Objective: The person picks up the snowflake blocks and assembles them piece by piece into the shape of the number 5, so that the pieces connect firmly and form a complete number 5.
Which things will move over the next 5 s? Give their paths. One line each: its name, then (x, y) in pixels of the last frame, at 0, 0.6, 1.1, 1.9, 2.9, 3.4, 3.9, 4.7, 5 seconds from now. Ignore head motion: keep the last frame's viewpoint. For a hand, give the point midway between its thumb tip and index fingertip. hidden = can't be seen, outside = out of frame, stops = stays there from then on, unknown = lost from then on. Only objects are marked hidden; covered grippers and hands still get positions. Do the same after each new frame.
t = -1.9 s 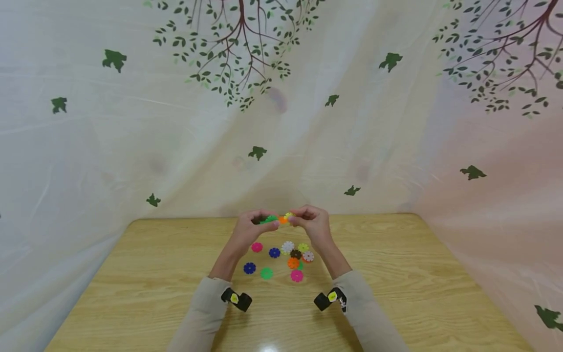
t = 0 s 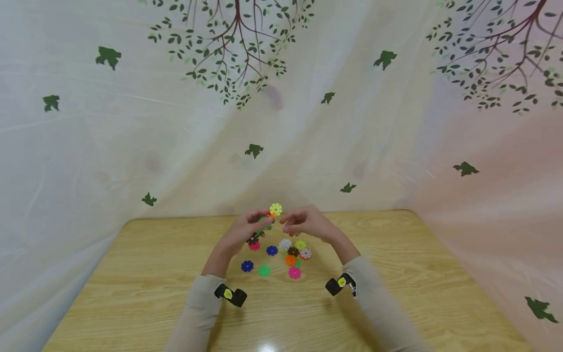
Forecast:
multicolored snowflake block assembly: (264, 224) (261, 224) (261, 225) (264, 224) (260, 217) stops
pink snowflake block: (295, 273) (295, 273) (295, 273) (295, 273) (276, 241) (264, 231) (262, 232) stops
left hand: (273, 217) (268, 211) (269, 211) (271, 211) (263, 202) stops
right hand: (283, 226) (291, 260) (294, 272) (295, 274) (276, 241) (266, 230) (263, 232) stops

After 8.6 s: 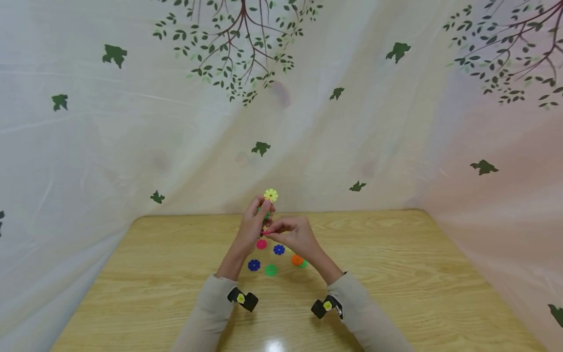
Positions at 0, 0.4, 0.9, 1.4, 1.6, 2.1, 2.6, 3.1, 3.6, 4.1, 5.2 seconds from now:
multicolored snowflake block assembly: (267, 215) (263, 212) (254, 211) (256, 215) (258, 215) (256, 213) (257, 212) (256, 208) (252, 207) stops
pink snowflake block: (267, 232) (266, 231) (258, 231) (258, 234) (260, 235) (260, 235) (261, 235) (261, 229) stops
orange snowflake block: (297, 260) (297, 260) (297, 260) (297, 260) (297, 260) (296, 260) (298, 259) (289, 237) (272, 225) (266, 226) (265, 226)
left hand: (272, 202) (269, 193) (261, 191) (265, 195) (268, 197) (270, 198) (270, 197) (261, 191) (252, 186) (252, 186) (260, 188)
right hand: (267, 233) (267, 233) (275, 232) (299, 254) (297, 258) (296, 260) (298, 258) (289, 235) (273, 221) (267, 222) (267, 224)

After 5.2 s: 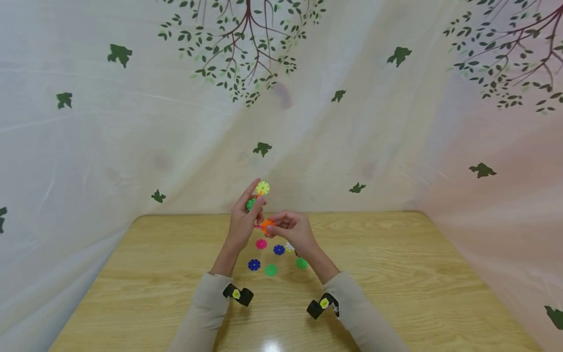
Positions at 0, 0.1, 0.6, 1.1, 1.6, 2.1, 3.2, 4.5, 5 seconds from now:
multicolored snowflake block assembly: (252, 205) (252, 205) (253, 205) (253, 205) (266, 203) (265, 199) (271, 202) (264, 201) (261, 200)
pink snowflake block: (259, 227) (258, 227) (259, 227) (261, 226) (274, 220) (275, 215) (277, 220) (270, 217) (268, 216)
orange snowflake block: (267, 226) (267, 226) (267, 228) (270, 226) (282, 221) (283, 216) (286, 222) (279, 220) (276, 219)
green snowflake block: (302, 264) (302, 264) (302, 264) (302, 264) (302, 264) (302, 264) (302, 264) (301, 262) (293, 228)
left hand: (262, 188) (263, 189) (263, 189) (264, 189) (278, 212) (277, 207) (281, 214) (273, 211) (271, 209)
right hand: (268, 225) (268, 224) (268, 226) (271, 224) (282, 218) (285, 213) (295, 235) (302, 262) (293, 227)

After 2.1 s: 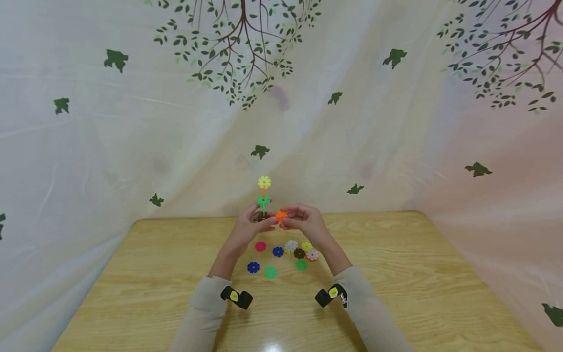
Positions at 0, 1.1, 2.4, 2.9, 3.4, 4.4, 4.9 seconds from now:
green snowflake block: (301, 265) (301, 265) (299, 263) (291, 230) (289, 219) stops
right hand: (283, 215) (294, 237) (301, 264) (291, 229) (291, 219) stops

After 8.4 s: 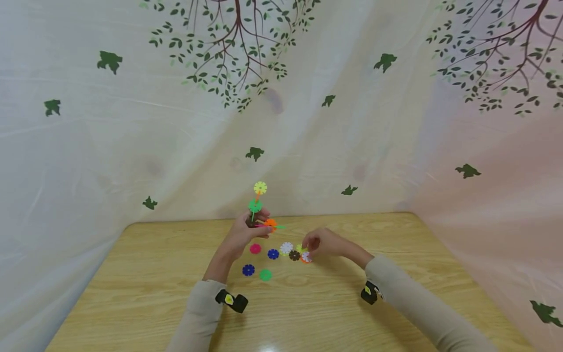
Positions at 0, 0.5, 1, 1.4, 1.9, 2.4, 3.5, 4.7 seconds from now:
white snowflake block: (306, 256) (306, 256) (305, 257) (306, 256) (307, 256) (306, 249) (290, 221) (289, 225)
left hand: (272, 223) (268, 218) (269, 214) (264, 212) (267, 213) (265, 212) stops
right hand: (306, 253) (308, 256) (308, 256) (308, 256) (309, 256) (307, 247) (291, 220) (291, 223)

